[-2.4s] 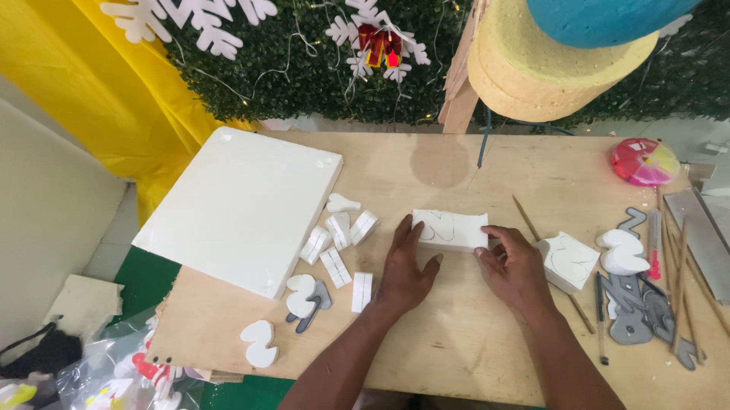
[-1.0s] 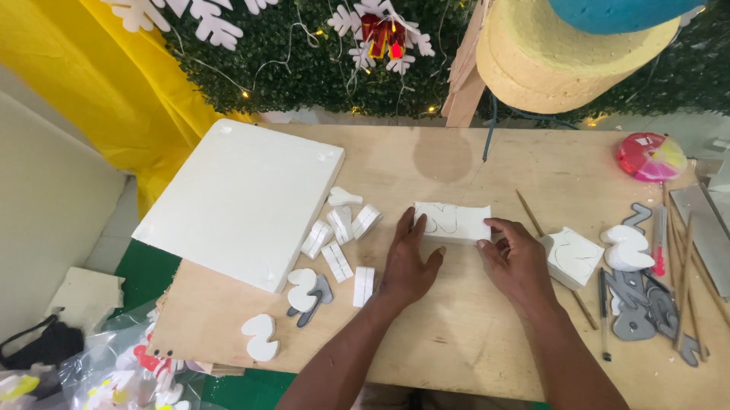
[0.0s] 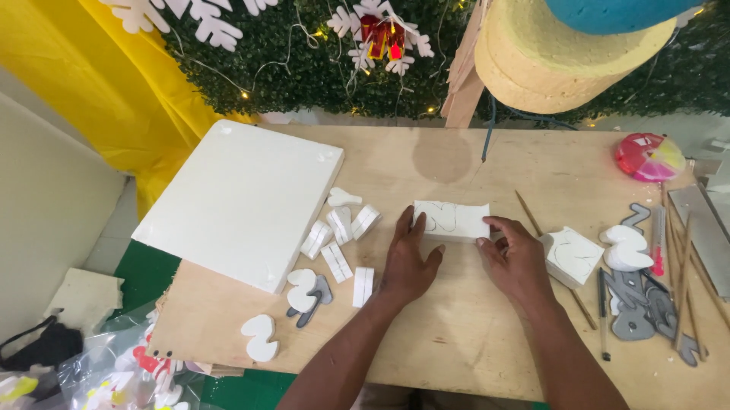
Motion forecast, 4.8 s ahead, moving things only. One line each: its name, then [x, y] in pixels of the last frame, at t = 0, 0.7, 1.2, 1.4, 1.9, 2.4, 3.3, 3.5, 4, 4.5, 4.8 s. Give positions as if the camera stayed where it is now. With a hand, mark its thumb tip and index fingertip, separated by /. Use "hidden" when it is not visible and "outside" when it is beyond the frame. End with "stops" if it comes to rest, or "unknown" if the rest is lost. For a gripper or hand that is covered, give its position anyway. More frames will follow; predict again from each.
white foam block with a traced number 2: [443, 221] [442, 218] [442, 216] [441, 216] [441, 213] [441, 211] [441, 207] stops
left hand: [439, 248]/[421, 215] [439, 247]/[421, 213] [438, 244]/[420, 211] [438, 243]/[420, 210] [438, 241]/[421, 208] [437, 239]/[420, 206] [437, 234]/[421, 199] stops
right hand: [481, 238]/[485, 220] [481, 235]/[483, 219] [481, 234]/[484, 218] [481, 233]/[484, 218] [480, 232]/[483, 216] [479, 230]/[482, 214] [482, 224]/[485, 209] [482, 224]/[484, 208] [482, 220]/[483, 205] stops

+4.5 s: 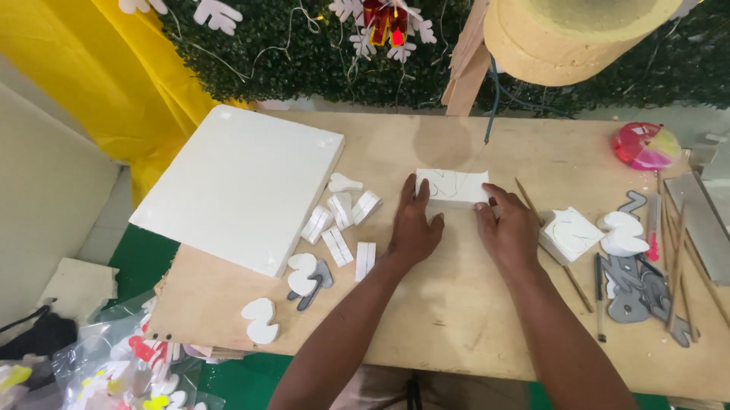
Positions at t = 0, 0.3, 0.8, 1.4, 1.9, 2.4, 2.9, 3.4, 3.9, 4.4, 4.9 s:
white foam block with a traced number 2: [443, 188] [443, 188] [443, 186] [441, 185] [441, 184] [424, 179] [441, 220] [458, 238] [449, 226] stops
plain white foam offcut: hidden hidden hidden hidden [471, 187] [486, 179] [526, 171] [519, 200] stops
left hand: [438, 216]/[424, 180] [438, 218]/[425, 180] [439, 217]/[425, 179] [436, 214]/[425, 177] [433, 208]/[423, 175] [418, 197]/[407, 173] [426, 238]/[413, 202] [435, 262]/[437, 218] [416, 244]/[414, 213] [429, 248]/[422, 216] [427, 246]/[424, 217]
right hand: [483, 204]/[485, 186] [483, 203]/[485, 185] [482, 203]/[484, 184] [482, 200]/[485, 182] [480, 201]/[486, 183] [499, 194]/[500, 180] [537, 191]/[542, 180] [497, 218]/[480, 214] [479, 241]/[476, 213] [481, 234]/[470, 216] [469, 242]/[464, 222]

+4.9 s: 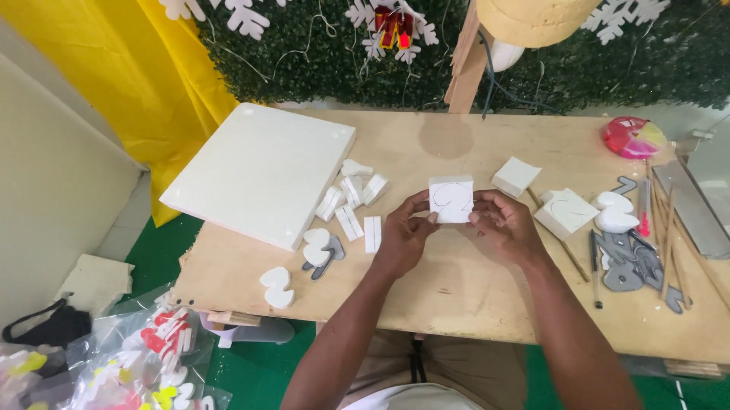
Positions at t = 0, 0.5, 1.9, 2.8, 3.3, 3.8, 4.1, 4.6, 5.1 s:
white foam block with a traced number 2: [452, 199] [449, 211] [442, 211] [466, 225] [467, 226] [472, 220] [476, 214] [478, 207] [476, 197]
left hand: [434, 216]/[431, 192] [442, 217]/[420, 192] [433, 216]/[418, 202] [444, 226]/[436, 211] [444, 236]/[442, 221] [452, 244]/[450, 226] [465, 256]/[459, 222] [466, 262]/[456, 212] [471, 247]/[463, 201]
right hand: [472, 216]/[468, 199] [473, 215]/[465, 208] [481, 208]/[471, 206] [484, 206]/[473, 202] [471, 232]/[480, 204] [474, 248]/[477, 208] [479, 237]/[477, 204] [487, 229]/[479, 200] [484, 219]/[479, 193]

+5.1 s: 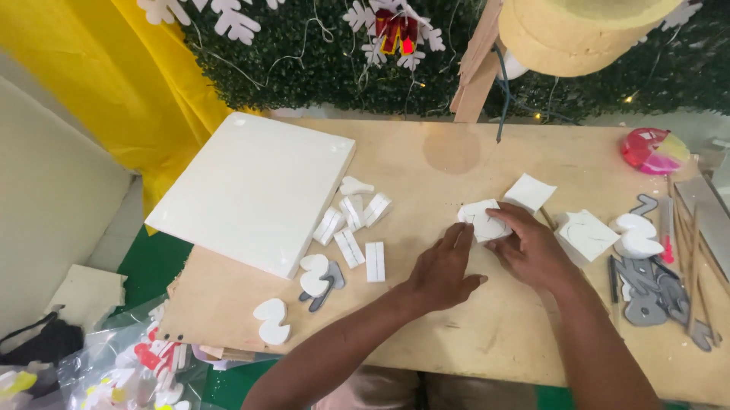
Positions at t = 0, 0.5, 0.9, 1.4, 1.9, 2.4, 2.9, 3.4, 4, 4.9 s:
left hand: [479, 277]/[470, 226] [479, 267]/[470, 224] [484, 271]/[474, 220] [485, 269]/[474, 221] [486, 270]/[475, 221] [486, 270]/[476, 221] [487, 268]/[478, 224] stops
right hand: [492, 244]/[487, 216] [493, 240]/[486, 211] [496, 237]/[491, 207] [499, 237]/[493, 208] [502, 237]/[493, 206] [503, 236]/[493, 207] stops

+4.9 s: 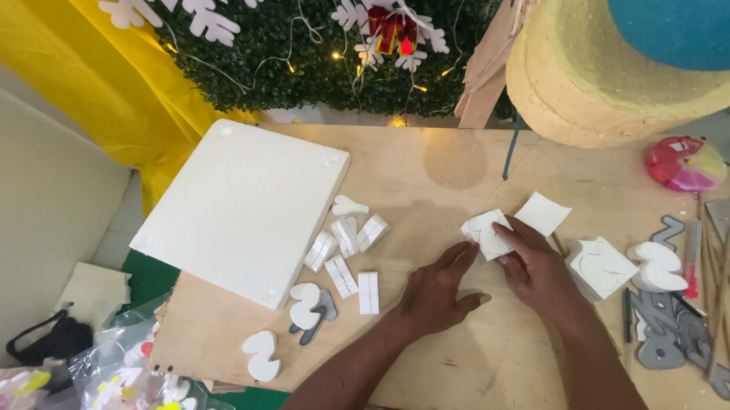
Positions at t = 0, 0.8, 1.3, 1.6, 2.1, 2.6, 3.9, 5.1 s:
right hand: [507, 257]/[497, 224] [503, 252]/[492, 220] [501, 253]/[492, 220] [499, 254]/[491, 221] [497, 255]/[492, 224] stops

